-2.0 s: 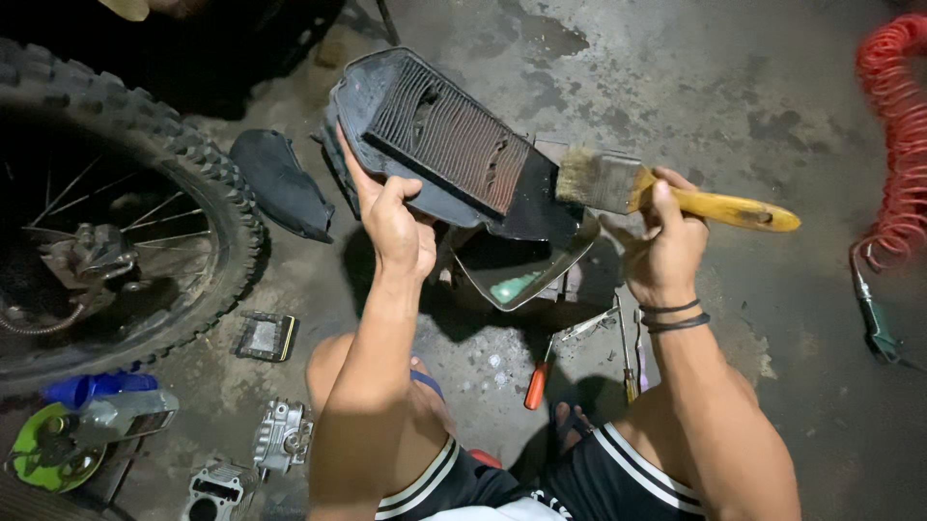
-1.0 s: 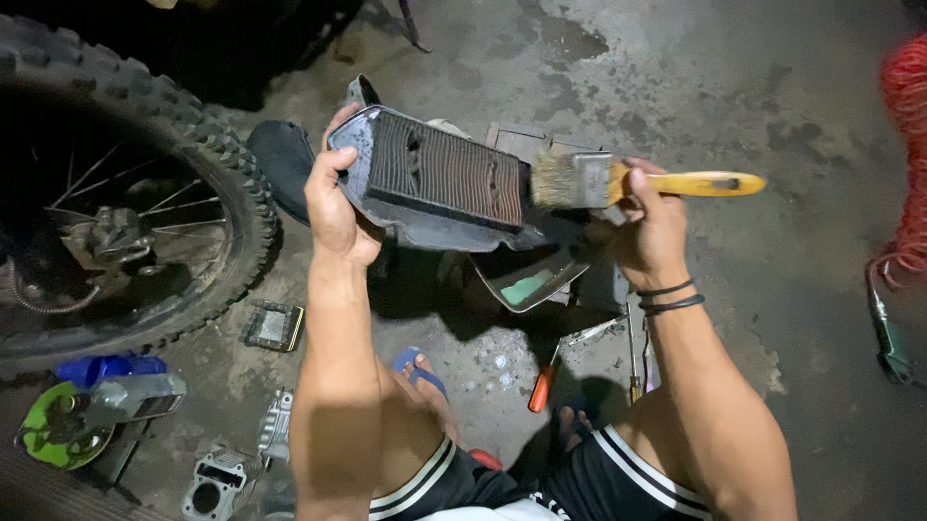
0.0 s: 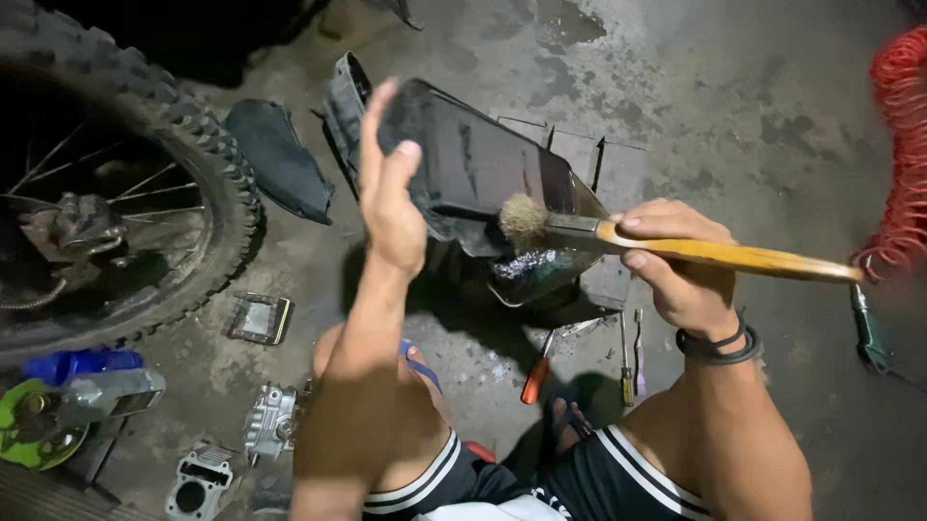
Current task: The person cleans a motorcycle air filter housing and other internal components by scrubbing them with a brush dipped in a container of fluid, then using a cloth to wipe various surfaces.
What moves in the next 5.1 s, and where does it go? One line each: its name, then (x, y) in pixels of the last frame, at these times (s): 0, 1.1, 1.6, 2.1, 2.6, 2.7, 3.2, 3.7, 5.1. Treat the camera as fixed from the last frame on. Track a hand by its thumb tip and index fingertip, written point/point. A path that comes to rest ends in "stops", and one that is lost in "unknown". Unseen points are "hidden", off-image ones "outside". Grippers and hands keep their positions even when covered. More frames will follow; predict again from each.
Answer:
black motorcycle air filter: (478, 171) (500, 183) (495, 183) (495, 185) (495, 184) (497, 183) (497, 184) (501, 186) (479, 176)
paintbrush with yellow handle: (666, 246) (617, 293) (622, 297) (587, 359) (582, 373) (565, 400) (554, 373) (564, 388) (622, 288)
left hand: (410, 147)/(396, 88) (451, 176)/(442, 107) (440, 176)/(429, 108) (442, 177)/(431, 111) (444, 180)/(425, 110) (445, 180)/(429, 110) (449, 182)/(428, 111) (450, 187)/(430, 118) (414, 175)/(386, 117)
right hand: (628, 252)/(626, 227) (585, 295)/(576, 277) (596, 299)/(582, 283) (576, 330)/(552, 329) (561, 370)/(548, 348) (546, 409)/(527, 371) (540, 361)/(529, 346) (549, 372)/(532, 352) (603, 284)/(595, 270)

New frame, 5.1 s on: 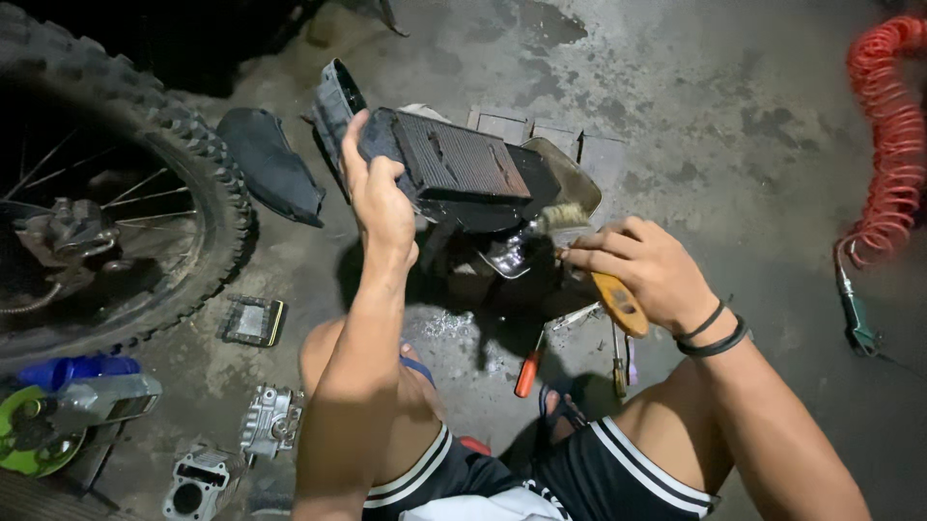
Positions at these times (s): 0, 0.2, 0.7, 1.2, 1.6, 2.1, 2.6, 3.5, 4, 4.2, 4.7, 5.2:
black motorcycle air filter: (456, 168) (454, 167) (463, 167) (468, 208) (463, 208) (467, 225) (467, 229) (470, 202) (456, 198) (465, 192) (473, 189) (474, 191)
paintbrush with yellow handle: (597, 269) (552, 267) (657, 236) (649, 222) (622, 192) (641, 164) (619, 171) (673, 167) (638, 140) (647, 138) (645, 140) (652, 144)
left hand: (393, 169)/(364, 114) (395, 169)/(363, 116) (375, 166)/(344, 125) (402, 219)/(371, 176) (448, 258)/(383, 189) (418, 253)/(409, 207) (427, 318)/(446, 252) (438, 235)/(430, 226) (432, 216)/(422, 209) (426, 209)/(417, 204) (434, 213)/(424, 208) (434, 215)/(425, 210)
right hand: (579, 266)/(570, 253) (549, 280)/(541, 270) (615, 238)/(609, 223) (608, 229)/(606, 215) (590, 201)/(587, 189) (619, 150)/(623, 156) (588, 166)/(594, 177) (652, 153)/(656, 144) (608, 122)/(606, 120) (623, 128)/(617, 135) (619, 127)/(616, 139) (631, 133)/(629, 131)

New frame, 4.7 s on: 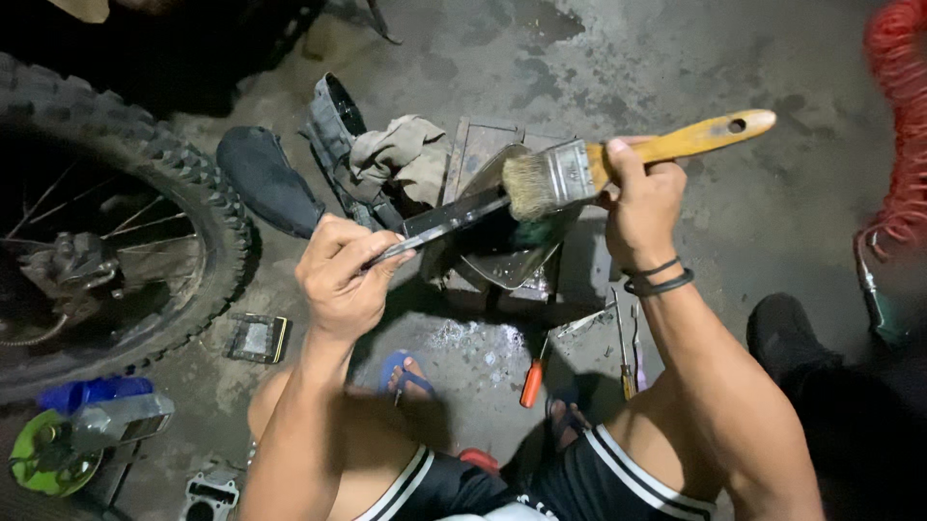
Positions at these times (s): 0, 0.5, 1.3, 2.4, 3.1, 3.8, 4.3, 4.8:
black motorcycle air filter: (449, 219) (451, 220) (426, 215) (428, 218) (423, 221) (441, 215) (435, 216) (433, 211)
paintbrush with yellow handle: (634, 153) (643, 156) (651, 134) (621, 146) (618, 147) (641, 145) (601, 164) (625, 178)
left hand: (409, 245)/(400, 240) (410, 247)/(400, 242) (400, 229)/(387, 220) (397, 231)/(392, 227) (399, 231)/(388, 228) (388, 234)/(377, 229) (385, 235)/(374, 233) (380, 226)/(368, 224)
right hand: (605, 141)/(605, 152) (619, 147)/(619, 142) (624, 97)/(627, 124) (593, 111)/(596, 144) (588, 107)/(591, 144) (627, 113)/(628, 137) (571, 131)/(576, 169) (597, 151)/(601, 183)

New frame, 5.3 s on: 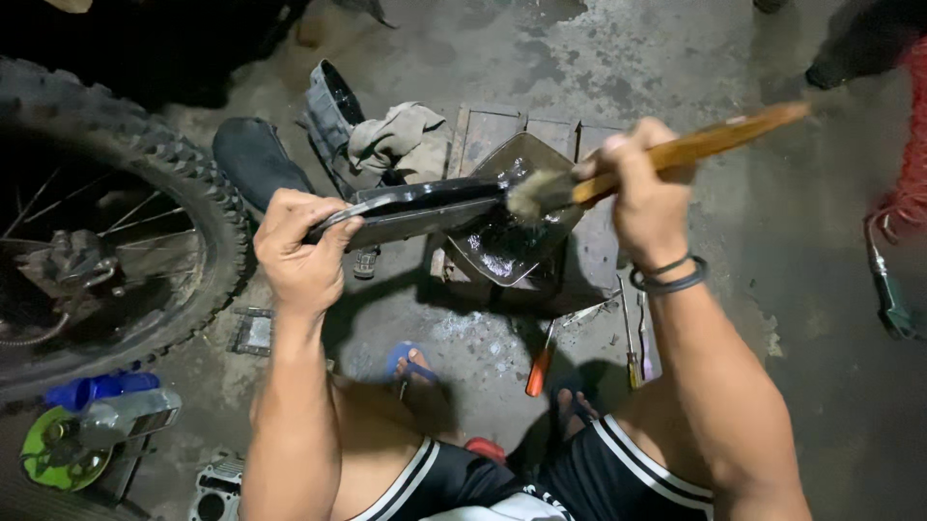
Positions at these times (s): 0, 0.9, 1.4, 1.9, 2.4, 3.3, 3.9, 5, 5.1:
black motorcycle air filter: (417, 208) (431, 208) (431, 208) (432, 208) (436, 207) (427, 192) (443, 158) (470, 123) (471, 124)
paintbrush with yellow handle: (649, 162) (648, 132) (617, 144) (609, 130) (609, 131) (537, 225) (602, 235) (562, 223) (579, 219)
left hand: (359, 209)/(347, 208) (368, 211)/(359, 210) (368, 213)/(357, 209) (368, 211)/(361, 211) (373, 212)/(363, 210) (362, 179)/(350, 175) (397, 105)/(402, 104) (433, 41)/(432, 42) (433, 44)/(431, 40)
right hand: (603, 137)/(609, 169) (612, 102)/(617, 133) (592, 115)/(602, 153) (588, 106)/(607, 148) (585, 104)/(611, 151) (521, 210)/(545, 228) (562, 199)/(571, 234) (541, 198)/(548, 225) (554, 192)/(561, 221)

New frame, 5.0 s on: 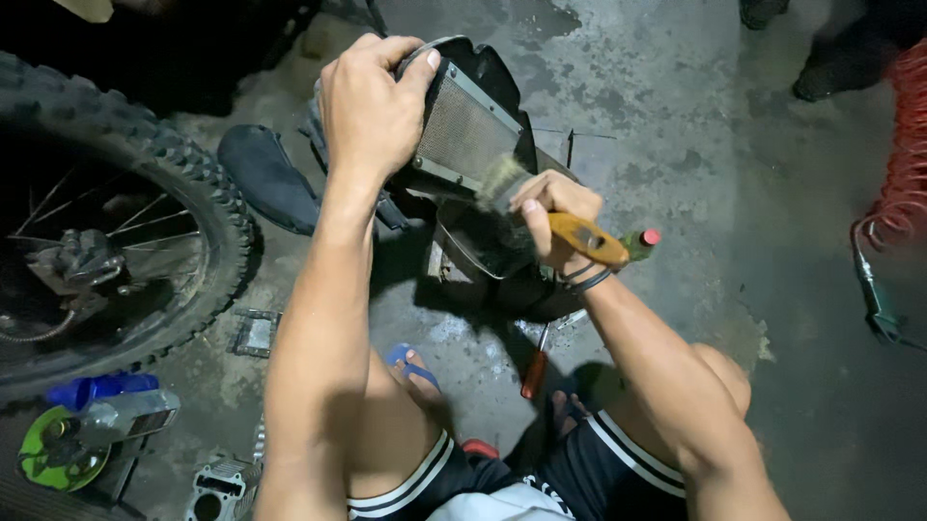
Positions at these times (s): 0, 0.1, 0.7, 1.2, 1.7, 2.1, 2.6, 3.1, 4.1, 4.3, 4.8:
black motorcycle air filter: (463, 127) (464, 128) (460, 136) (461, 135) (461, 141) (463, 139) (445, 155) (427, 165) stops
paintbrush with yellow handle: (550, 220) (566, 216) (580, 205) (579, 206) (579, 207) (595, 198) (554, 201) (565, 193) (554, 186) (573, 140) (559, 193)
left hand: (429, 51)/(427, 52) (429, 54)/(427, 51) (416, 63)/(414, 67) (413, 59)/(402, 68) (409, 67)/(399, 79) (412, 61)/(404, 69) (382, 93)/(379, 99) (359, 121)/(355, 117) (350, 121)/(349, 114) (359, 126)/(358, 116) (359, 127)/(358, 119)
right hand: (530, 196)/(537, 222) (542, 191)/(550, 219) (565, 178)/(561, 198) (570, 180)/(564, 206) (565, 178)/(560, 204) (589, 174)/(585, 199) (543, 182)/(556, 211) (541, 174)/(550, 199) (538, 169)/(551, 196) (559, 108)/(558, 137) (537, 172)/(537, 195)

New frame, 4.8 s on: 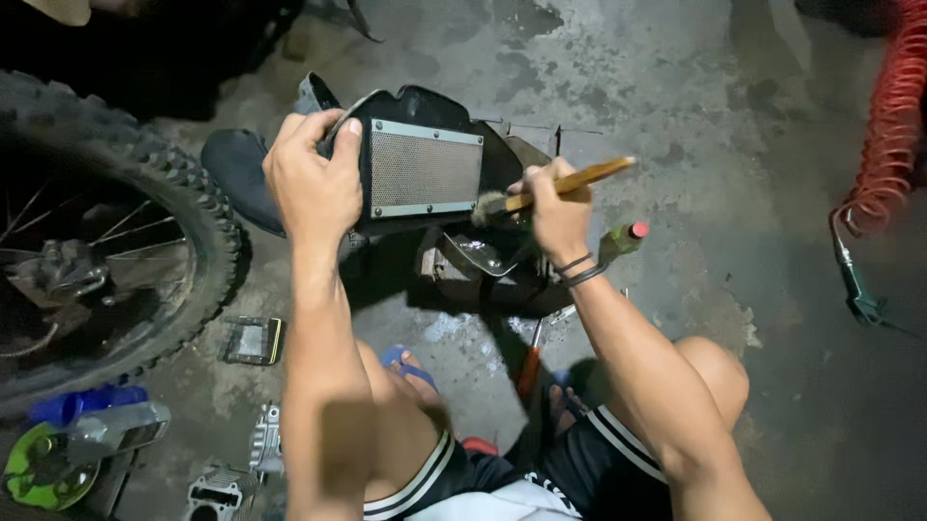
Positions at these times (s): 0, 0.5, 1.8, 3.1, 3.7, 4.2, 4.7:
black motorcycle air filter: (426, 165) (422, 167) (444, 173) (453, 188) (446, 185) stops
paintbrush with yellow handle: (552, 188) (544, 210) (556, 212) (594, 204) (579, 199) (557, 195) (559, 199)
left hand: (352, 125)/(351, 117) (350, 128)/(346, 125) (375, 142)/(373, 139) (394, 169)/(391, 165) (380, 169)/(379, 167) (373, 169)/(369, 162) (368, 169)/(365, 159)
right hand: (529, 168)/(531, 190) (525, 182)/(529, 213) (540, 194)/(554, 212) (556, 198)/(573, 192) (541, 192)/(556, 191) (527, 196)/(545, 187) (531, 203)/(536, 187)

